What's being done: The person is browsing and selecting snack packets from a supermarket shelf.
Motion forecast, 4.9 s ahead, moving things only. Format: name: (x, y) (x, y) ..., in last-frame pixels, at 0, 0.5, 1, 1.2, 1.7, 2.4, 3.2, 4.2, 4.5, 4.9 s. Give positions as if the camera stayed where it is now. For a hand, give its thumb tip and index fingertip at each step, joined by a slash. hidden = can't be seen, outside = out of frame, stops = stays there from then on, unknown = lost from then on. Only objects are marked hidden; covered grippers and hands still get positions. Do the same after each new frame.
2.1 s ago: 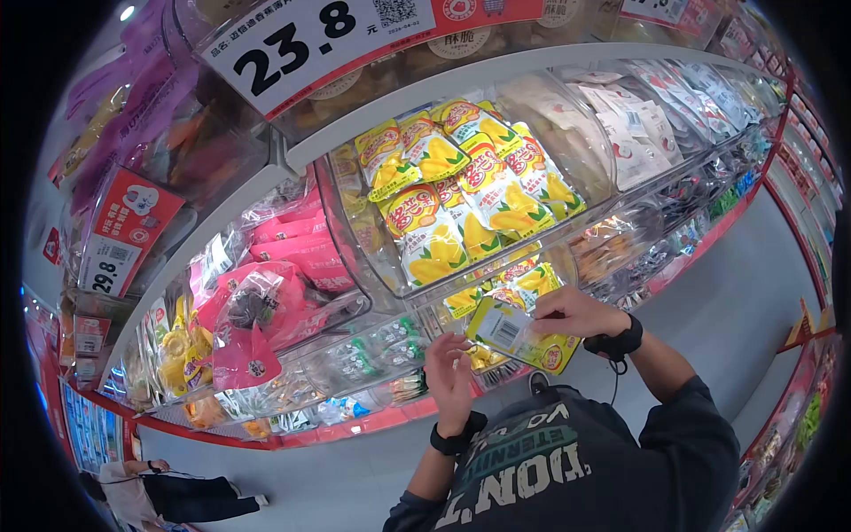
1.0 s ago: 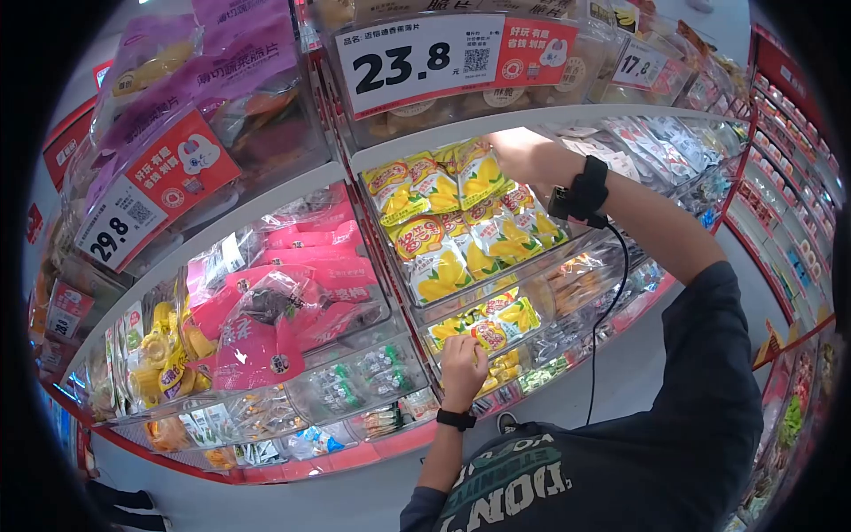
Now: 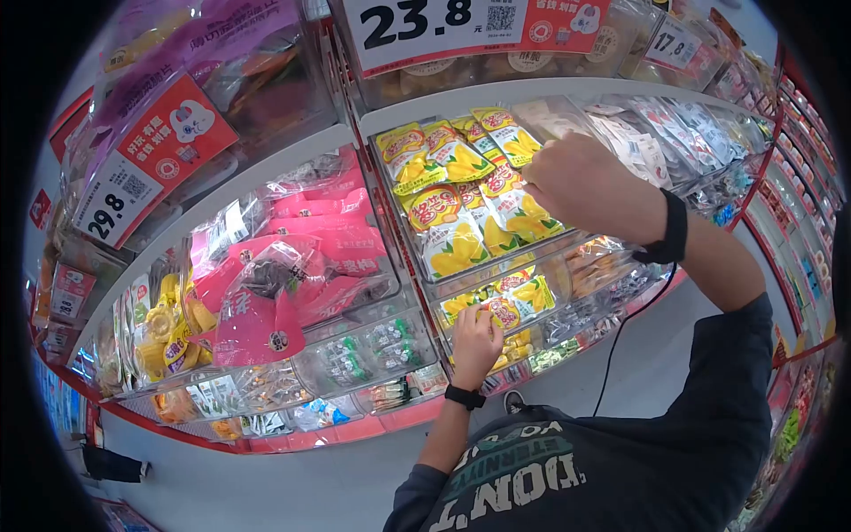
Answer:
yellow mango snack packet: hidden hidden (552, 290) (582, 313) (438, 211) stops
yellow mango snack packet: hidden hidden hidden hidden hidden (511, 304) (556, 325) (489, 200) stops
left hand: (493, 324)/(490, 317) (502, 321)/(492, 300) (489, 312)/(471, 292) (497, 308)/(477, 289) (480, 305)/(467, 297) (498, 342)/(496, 314) (513, 346)/(519, 337) (502, 318)/(496, 308) stops
right hand: (540, 194)/(547, 186) (531, 298)/(520, 280) (575, 306)/(573, 298) (610, 286)/(605, 275) (489, 226)/(477, 181) (532, 315)/(538, 330) (566, 327)/(555, 316) (525, 220)/(513, 192) (570, 311)/(548, 300) (526, 309)/(520, 290)

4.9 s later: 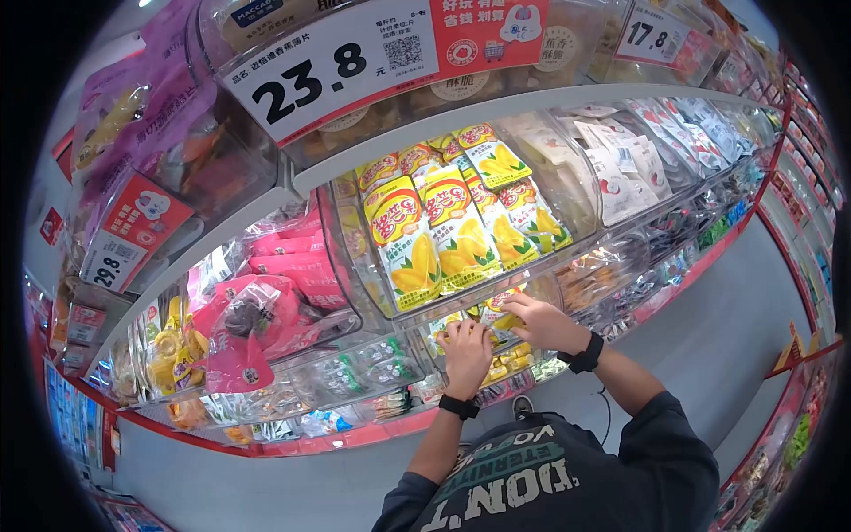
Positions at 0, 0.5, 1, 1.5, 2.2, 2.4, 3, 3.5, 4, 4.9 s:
yellow mango snack packet: hidden (538, 307) (500, 207) (447, 152) stops
yellow mango snack packet: hidden hidden hidden hidden hidden hidden hidden hidden (490, 321) (528, 347)
yellow mango snack packet: hidden hidden hidden hidden hidden hidden hidden hidden (461, 325) (483, 311)
left hand: (489, 335)/(484, 327) (465, 337)/(459, 315) (469, 338)/(469, 323) (466, 338)/(466, 326) (486, 338)/(479, 323) (481, 340)/(472, 325) (474, 337)/(467, 329) (469, 325)/(476, 318) (472, 327)/(470, 317) (464, 330)/(465, 318)
right hand: (512, 328)/(506, 309) (547, 317)/(545, 312) (570, 204)/(544, 178) (476, 168)/(469, 148) (510, 312)/(522, 306) (505, 284)/(504, 278) (501, 273)/(500, 265) (498, 315)/(485, 303) (504, 354)/(495, 337) (576, 326)/(573, 314)

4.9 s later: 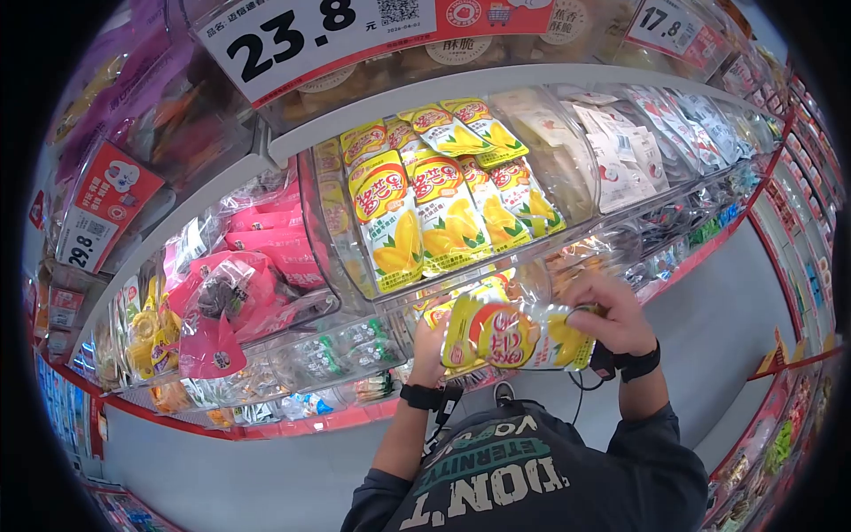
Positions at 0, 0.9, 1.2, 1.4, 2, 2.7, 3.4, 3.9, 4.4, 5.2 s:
yellow mango snack packet: (516, 335) (528, 185) (523, 193) (523, 193) (523, 193) hidden hidden hidden hidden hidden
yellow mango snack packet: (468, 295) (471, 309) (471, 310) (470, 309) (469, 313) (530, 248) (491, 190) stops
yellow mango snack packet: hidden hidden hidden hidden hidden (479, 307) (475, 308) (475, 317) (511, 371) (485, 169)
left hand: (448, 314)/(450, 301) (449, 315)/(450, 299) (449, 314)/(451, 298) (448, 314)/(450, 299) (429, 306)/(448, 296) (431, 307)/(450, 301) (449, 312)/(464, 303) (454, 322)/(465, 314) (499, 371)/(502, 368) (460, 325)/(449, 296)
right hand: (569, 315)/(565, 303) (558, 181)/(561, 163) (530, 237)/(551, 233) (531, 282)/(550, 264) (491, 331)/(479, 287) (555, 248)/(525, 237) (523, 215)/(515, 189) (515, 308)/(504, 291) (530, 357)/(514, 342) (527, 161)/(506, 144)

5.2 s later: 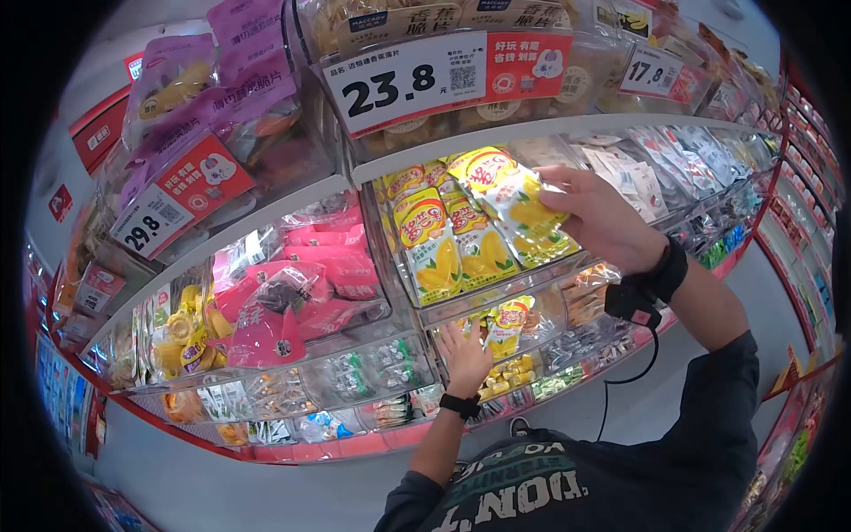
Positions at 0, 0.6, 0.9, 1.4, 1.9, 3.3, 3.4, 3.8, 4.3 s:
yellow mango snack packet: (512, 202) (510, 159) stops
yellow mango snack packet: (508, 323) (508, 323) (508, 323) (559, 343) (558, 275) (536, 196) stops
yellow mango snack packet: hidden hidden hidden hidden hidden (508, 319) (513, 331) (550, 378) (481, 218)
left hand: (484, 348)/(474, 322) (472, 342)/(465, 316) (471, 353)/(472, 318) (508, 355)/(516, 346) (507, 346)/(502, 336) (487, 343)/(492, 332) (493, 346)/(501, 336) (493, 352)/(502, 341) (503, 339)/(496, 316)
right hand: (545, 195)/(528, 182) (538, 358)/(519, 350) (530, 352)/(524, 340) (552, 338)/(542, 331) (571, 309)/(554, 236) (548, 353)/(548, 345) (534, 344)/(536, 341) (565, 390)/(551, 366) (486, 229)/(496, 198)

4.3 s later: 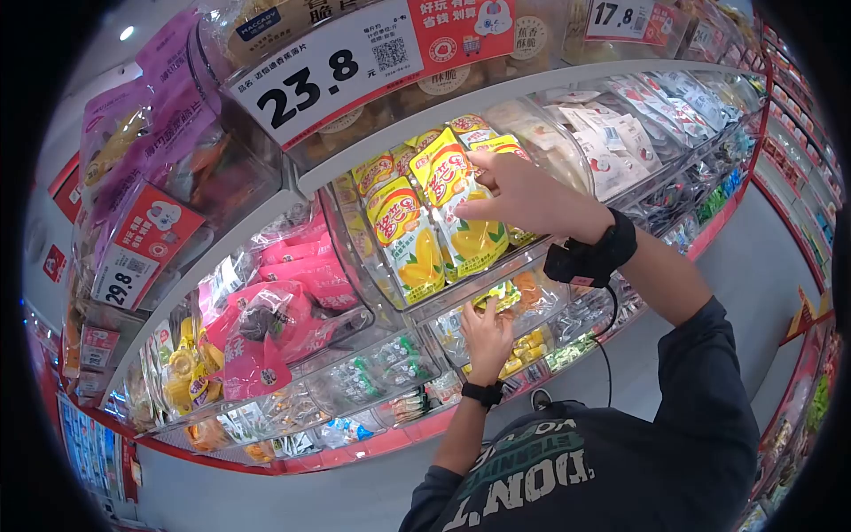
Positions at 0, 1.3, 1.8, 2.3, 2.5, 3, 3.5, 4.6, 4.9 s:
yellow mango snack packet: (459, 199) (464, 226) stops
yellow mango snack packet: hidden hidden (516, 312) (543, 339) (551, 346) (513, 224) (369, 184) (378, 188) (378, 188)
yellow mango snack packet: hidden hidden hidden (514, 326) (505, 337) (489, 332) (491, 332) (529, 344) (545, 336)
left hand: (505, 320)/(494, 298) (488, 318)/(487, 311) (515, 322)/(507, 307) (529, 348)/(518, 321) (505, 341)/(504, 325) (487, 328)/(486, 314) (488, 328)/(487, 319) (522, 364)/(540, 349) (496, 338)/(481, 317)
right hand: (459, 215)/(468, 177) (502, 273)/(500, 270) (528, 373)/(519, 351) (549, 320)/(544, 302) (562, 327)/(561, 317) (586, 193)/(564, 176) (386, 203)/(380, 187) (552, 350)/(541, 339) (581, 331)/(565, 318)

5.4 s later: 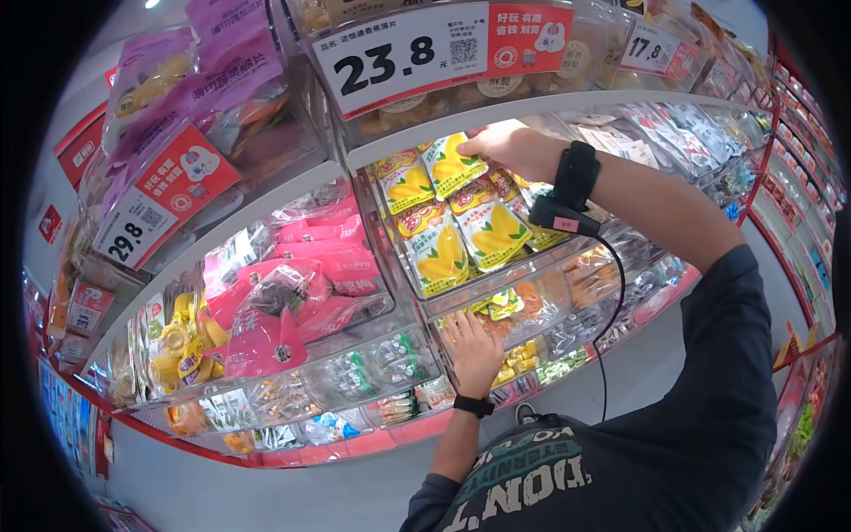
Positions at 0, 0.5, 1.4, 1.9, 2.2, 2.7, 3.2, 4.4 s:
yellow mango snack packet: hidden hidden (540, 323) (589, 349) (571, 231) (489, 153) stops
yellow mango snack packet: hidden hidden hidden hidden hidden hidden (522, 323) (525, 205)
left hand: (494, 334)/(467, 310) (491, 340)/(466, 312) (539, 383)/(554, 356) (491, 320)/(485, 298) (490, 301)/(491, 296) (477, 318)/(479, 302) (502, 343)/(513, 334) (486, 302)/(487, 295)
right hand: (455, 147)/(461, 151) (559, 303)/(557, 303) (567, 312)/(560, 338) (603, 334)/(589, 338) (585, 194)/(564, 205) (497, 132)/(490, 121) (545, 327)/(541, 334) (542, 250)/(520, 217)

